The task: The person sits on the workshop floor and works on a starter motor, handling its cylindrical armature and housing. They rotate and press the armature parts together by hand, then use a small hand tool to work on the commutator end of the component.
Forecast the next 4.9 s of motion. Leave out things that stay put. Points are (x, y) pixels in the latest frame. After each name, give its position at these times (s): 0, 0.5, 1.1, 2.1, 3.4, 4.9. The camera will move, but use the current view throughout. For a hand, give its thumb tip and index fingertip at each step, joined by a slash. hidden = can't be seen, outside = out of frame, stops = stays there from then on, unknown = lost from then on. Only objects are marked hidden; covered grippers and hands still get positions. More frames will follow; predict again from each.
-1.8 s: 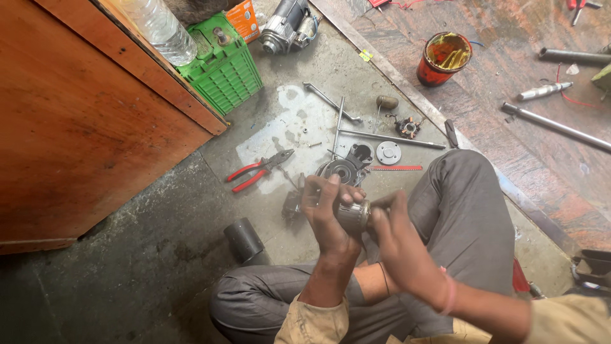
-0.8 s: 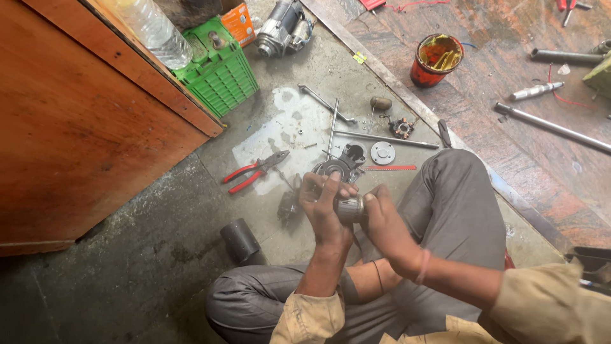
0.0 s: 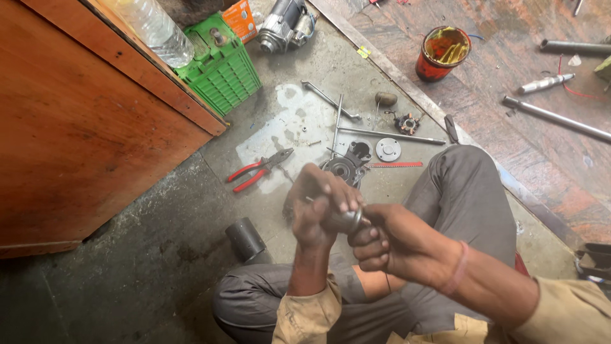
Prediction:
cylindrical starter motor armature: (342, 219) (325, 203) (337, 207) (343, 207) (354, 217) (351, 213)
left hand: (325, 198)/(325, 191) (304, 171)/(310, 179) (320, 175)/(320, 186) (318, 174)/(332, 178) (324, 178)/(333, 186) (328, 176)/(328, 186)
right hand: (361, 211)/(353, 214) (351, 198)/(352, 192) (353, 210)/(354, 201) (361, 201)/(356, 208) (381, 209)/(378, 207) (376, 210)/(373, 200)

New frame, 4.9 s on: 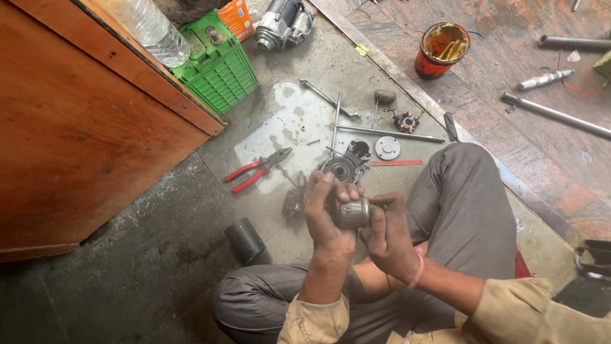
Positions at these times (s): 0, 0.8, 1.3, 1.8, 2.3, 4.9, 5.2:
cylindrical starter motor armature: (351, 213) (351, 211) (359, 224) (354, 211) (357, 231) (391, 258) (397, 236)
left hand: (328, 175)/(328, 186) (325, 172)/(333, 186) (349, 192)/(345, 194) (339, 174)/(335, 190) (351, 207)/(339, 207) outside/(321, 217) (405, 228)/(410, 200)
right hand: (377, 209)/(373, 199) (376, 213)/(378, 200) (380, 205)/(379, 219) (374, 209)/(378, 197) (378, 224)/(376, 224) (411, 230)/(405, 246) (406, 221)/(399, 235)

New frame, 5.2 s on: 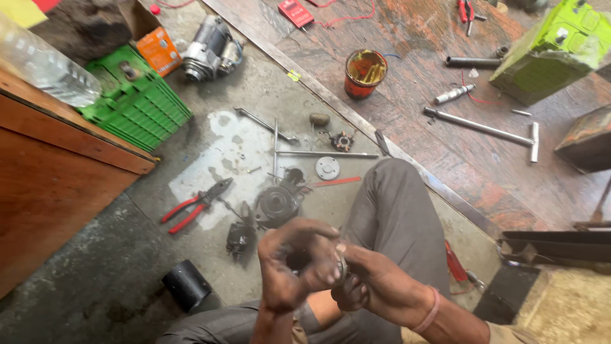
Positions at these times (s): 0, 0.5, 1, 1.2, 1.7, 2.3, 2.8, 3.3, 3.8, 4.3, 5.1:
cylindrical starter motor armature: (327, 268) (294, 248) (300, 256) (291, 255) (293, 247) (292, 250) (290, 252) (295, 256) (301, 244) (298, 255) (299, 267)
left hand: (322, 266)/(330, 232) (253, 205)/(265, 214) (247, 230)/(272, 217) (238, 234)/(274, 215) (236, 213)/(268, 216) (247, 216)/(277, 213) (246, 223)/(263, 227) (257, 217)/(281, 216) (267, 210)/(278, 219) (255, 218)/(271, 223) (247, 239)/(270, 239)
right hand: (339, 246)/(334, 262) (312, 255)/(313, 241) (320, 236)/(320, 248) (317, 235)/(315, 245) (317, 245)/(317, 234) (321, 239)/(319, 230) (314, 246)/(316, 237) (321, 243)/(319, 254) (322, 243)/(326, 233) (331, 237)/(325, 257) (337, 233)/(326, 244)

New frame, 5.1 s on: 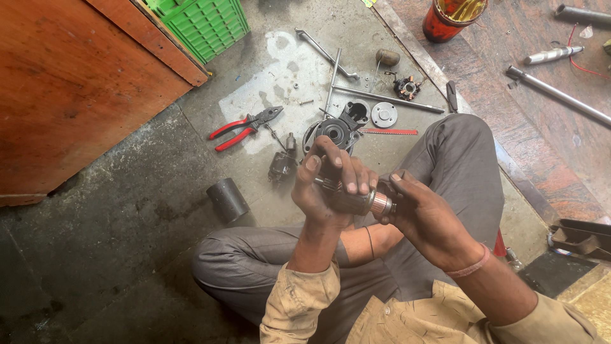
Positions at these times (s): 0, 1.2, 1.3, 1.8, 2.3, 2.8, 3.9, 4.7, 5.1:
cylindrical starter motor armature: (354, 199) (353, 196) (350, 196) (345, 194) (332, 199) (325, 199) (340, 189) (337, 181) (348, 191)
left hand: (311, 159)/(334, 163) (313, 160)/(332, 167) (308, 158)/(327, 167) (296, 157)/(324, 165) (287, 179)/(307, 183) (279, 188)/(313, 181) (319, 153)/(319, 160) (313, 147)/(317, 155) (336, 162)/(333, 155)
right hand: (397, 175)/(382, 184) (381, 198)/(376, 189) (372, 209)/(376, 194) (367, 193)/(371, 187) (355, 199)/(357, 189) (347, 195)/(340, 196) (367, 189)/(356, 192) (362, 188)/(365, 181) (359, 188)/(354, 196)

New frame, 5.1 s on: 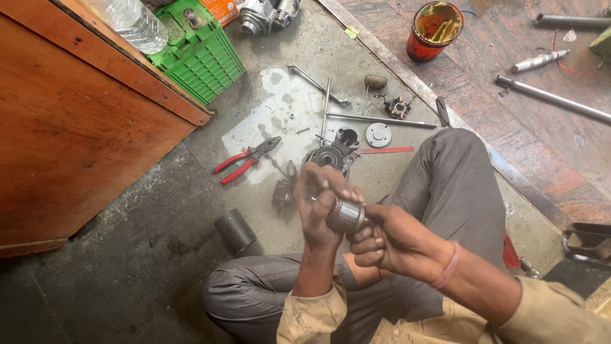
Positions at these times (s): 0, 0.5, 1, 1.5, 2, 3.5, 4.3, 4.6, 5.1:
cylindrical starter motor armature: (346, 216) (335, 206) (343, 220) (348, 212) (332, 206) (347, 214) (347, 212) (349, 220) (344, 211)
left hand: (327, 191)/(325, 185) (301, 179)/(314, 188) (313, 187)/(326, 190) (321, 186)/(325, 186) (301, 174)/(312, 183) (312, 179)/(326, 188) (314, 179)/(327, 190) (317, 194)/(331, 197) (314, 178)/(330, 189)
right hand: (358, 211)/(353, 219) (356, 208)/(359, 199) (366, 213)/(364, 213) (370, 204)/(365, 205) (358, 207)/(360, 197) (374, 215)/(378, 204) (369, 216)/(374, 205) (368, 215)/(364, 216) (364, 213)/(370, 203)

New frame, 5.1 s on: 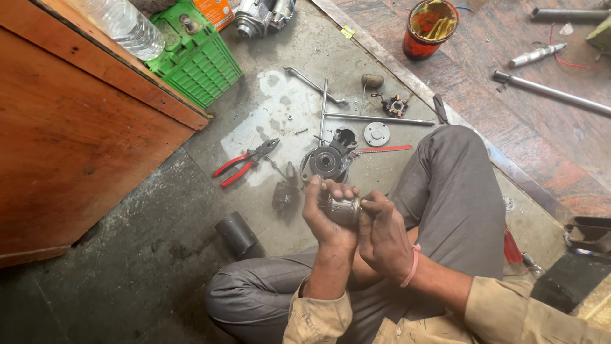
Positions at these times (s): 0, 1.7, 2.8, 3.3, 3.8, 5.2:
cylindrical starter motor armature: (343, 210) (361, 261) (373, 250) (376, 248) (379, 240) (359, 216)
small piece of dark sandpaper: hidden (389, 230) (403, 221) (406, 220) (410, 213) hidden
right hand: (363, 212)/(368, 202) (391, 240)/(379, 245) (404, 231)/(393, 237) (406, 230)/(394, 238) (411, 223)/(399, 229) (381, 212)/(383, 202)

